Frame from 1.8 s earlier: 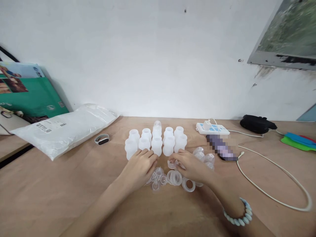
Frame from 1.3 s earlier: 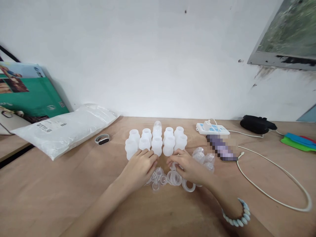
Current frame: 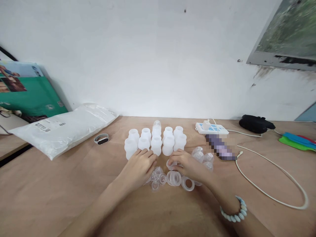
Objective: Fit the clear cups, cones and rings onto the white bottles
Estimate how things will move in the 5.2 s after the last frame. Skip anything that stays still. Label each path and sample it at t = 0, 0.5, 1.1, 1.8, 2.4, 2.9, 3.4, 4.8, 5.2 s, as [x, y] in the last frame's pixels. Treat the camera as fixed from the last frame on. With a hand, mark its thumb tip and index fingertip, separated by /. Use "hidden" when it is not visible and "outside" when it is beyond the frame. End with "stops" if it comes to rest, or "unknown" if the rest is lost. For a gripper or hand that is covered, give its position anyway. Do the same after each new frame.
white plastic bottle: [157, 131] [157, 131] [157, 129] [157, 158] [156, 166] stops
clear domed cup: [157, 124] [157, 124] [157, 123] [177, 158] [175, 167] [176, 168] [188, 154] [199, 150] [199, 150]
clear screw ring: hidden hidden hidden [170, 158] [167, 166] stops
left hand: [154, 161]/[155, 165] [154, 160]/[156, 165] [154, 157]/[160, 157] [153, 158]/[160, 146] [155, 161]/[158, 160] [155, 162]/[159, 161] [152, 159]/[156, 159] [155, 161]/[159, 159] [151, 161]/[157, 159]
right hand: [173, 168]/[169, 169] [171, 159]/[168, 164] [155, 128]/[155, 124] [169, 159]/[174, 154] [163, 167]/[170, 165] [164, 170]/[172, 167] [181, 152]/[181, 152] [160, 169]/[166, 167] [163, 170]/[158, 160]

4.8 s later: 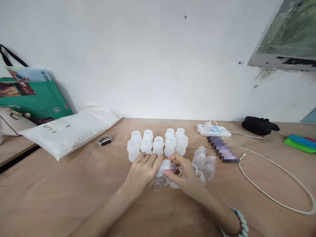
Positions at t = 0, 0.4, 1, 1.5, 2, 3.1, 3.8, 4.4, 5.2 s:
white plastic bottle: [159, 168] [158, 166] [158, 166] [158, 164] [158, 166] [149, 151] [159, 129] [159, 133] [159, 133]
clear screw ring: [167, 167] [167, 166] [167, 165] [166, 162] [167, 163] [185, 148] [181, 149] [179, 150] [162, 167]
clear cone teat: [174, 169] [173, 168] [173, 166] [172, 163] [173, 165] [191, 149] [186, 150] [184, 151] [168, 169]
left hand: [157, 162]/[161, 161] [153, 162]/[159, 160] [151, 162]/[158, 161] [152, 161]/[157, 160] [153, 162]/[158, 160] [160, 147]/[156, 141] [163, 126]/[160, 123] [158, 128]/[156, 126] [167, 166]/[165, 173]
right hand: [163, 170]/[168, 168] [165, 171]/[160, 161] [163, 172]/[160, 160] [164, 170]/[163, 157] [162, 170]/[164, 158] [182, 153]/[183, 141] [179, 153]/[179, 142] [176, 154]/[175, 144] [162, 175]/[164, 171]

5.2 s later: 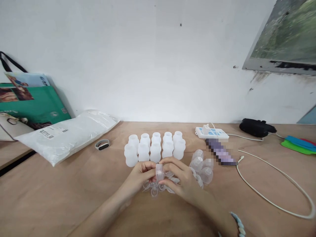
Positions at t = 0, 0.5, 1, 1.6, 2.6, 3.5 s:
clear screw ring: [159, 172] [163, 178] [167, 176] [183, 147] [179, 171] [179, 171]
clear cone teat: [165, 173] [159, 178] [159, 180] [147, 159] [147, 172] [144, 176]
left hand: [164, 170]/[162, 178] [162, 178]/[159, 182] [160, 178]/[154, 181] [147, 157]/[144, 164] [146, 171]/[146, 175] [139, 161]/[135, 139]
right hand: [159, 180]/[161, 175] [157, 191]/[164, 175] [169, 187]/[165, 169] [186, 146]/[182, 145] [178, 159]/[179, 159] [183, 155]/[182, 137]

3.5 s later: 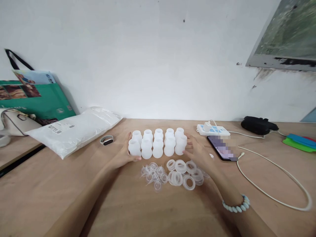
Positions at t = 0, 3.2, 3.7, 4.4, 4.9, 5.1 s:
bunch of white plastic bottles: [158, 144] [160, 138] stops
clear screw ring: [181, 166] [181, 166] [181, 166] [181, 166] [178, 163] [169, 172]
clear cone teat: [147, 170] [147, 170] [147, 170] [147, 170] [153, 159] [159, 167]
left hand: [142, 156]/[139, 135] [151, 155]/[145, 132] [135, 140]/[131, 127] [154, 169]/[159, 160] [154, 157]/[152, 158] [161, 162]/[157, 164]
right hand: [184, 151]/[184, 133] [178, 147]/[174, 131] [187, 149]/[184, 148] [178, 173]/[174, 164] [177, 166]/[172, 155] [169, 176]/[168, 168]

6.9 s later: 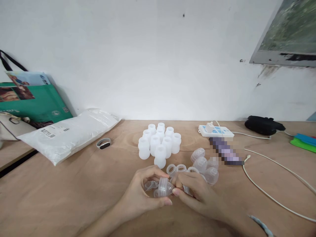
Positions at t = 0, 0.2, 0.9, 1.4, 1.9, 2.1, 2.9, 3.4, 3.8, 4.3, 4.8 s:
white plastic bottle: [160, 157] [160, 157] [159, 157] [156, 155] [153, 186] [153, 195] [169, 183] [168, 179] [166, 176] [164, 171] [167, 173]
clear screw ring: [163, 187] [162, 186] [176, 169] [176, 168] [176, 168] [174, 177] [180, 175] [178, 174] [179, 174] [179, 172] [182, 174]
clear cone teat: [170, 188] [169, 188] [183, 170] [183, 169] [182, 169] [180, 177] [183, 175] [184, 173] [185, 174] [186, 172] [184, 168]
left hand: [173, 205]/[170, 181] [171, 204]/[168, 181] [162, 161]/[160, 146] [161, 157]/[160, 143] [166, 171]/[168, 158] [166, 176]/[171, 164] [172, 185]/[185, 177] [173, 188]/[177, 171] [174, 186]/[178, 174] [164, 173]/[163, 163] [166, 174]/[167, 163]
right hand: [174, 188]/[185, 199] [175, 188]/[186, 200] [175, 176]/[175, 163] [176, 176]/[175, 162] [178, 173]/[173, 160] [178, 183]/[170, 170] [178, 167]/[178, 178] [174, 180]/[177, 172] [175, 182]/[173, 169] [178, 179]/[176, 168] [176, 170]/[183, 174]

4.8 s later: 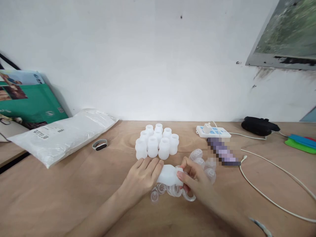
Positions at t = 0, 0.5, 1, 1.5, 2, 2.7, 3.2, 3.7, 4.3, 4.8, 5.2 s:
white plastic bottle: [165, 175] [160, 167] [159, 166] [160, 167] [161, 172] [127, 141] [131, 142] stops
clear domed cup: [196, 155] [197, 156] [200, 148] [184, 166] [183, 171] [125, 125] [131, 133] stops
clear screw ring: [180, 176] [173, 166] [172, 165] [174, 166] [175, 171] [126, 131] [131, 137] stops
clear cone teat: [182, 169] [180, 165] [178, 164] [180, 165] [182, 171] [125, 125] [130, 132] stops
clear screw ring: [169, 172] [169, 172] [169, 172] [169, 172] [169, 172] [169, 172] [169, 172] [169, 172] [172, 166] stops
left hand: [163, 175]/[164, 165] [160, 168]/[157, 160] [155, 166]/[156, 159] [156, 168]/[158, 162] [162, 173]/[160, 164] [133, 145]/[132, 140] [135, 147]/[135, 143] [130, 150]/[129, 138] [159, 174]/[163, 175] [159, 166]/[162, 172] [162, 172]/[160, 178]
right hand: [174, 172]/[181, 175] [196, 152]/[201, 153] [205, 146]/[205, 145] [183, 170]/[185, 163] [182, 179]/[184, 171] [189, 164]/[186, 151] [186, 160]/[183, 155] [179, 169]/[170, 168] [178, 170]/[171, 170] [179, 171]/[173, 167] [178, 171]/[173, 166]

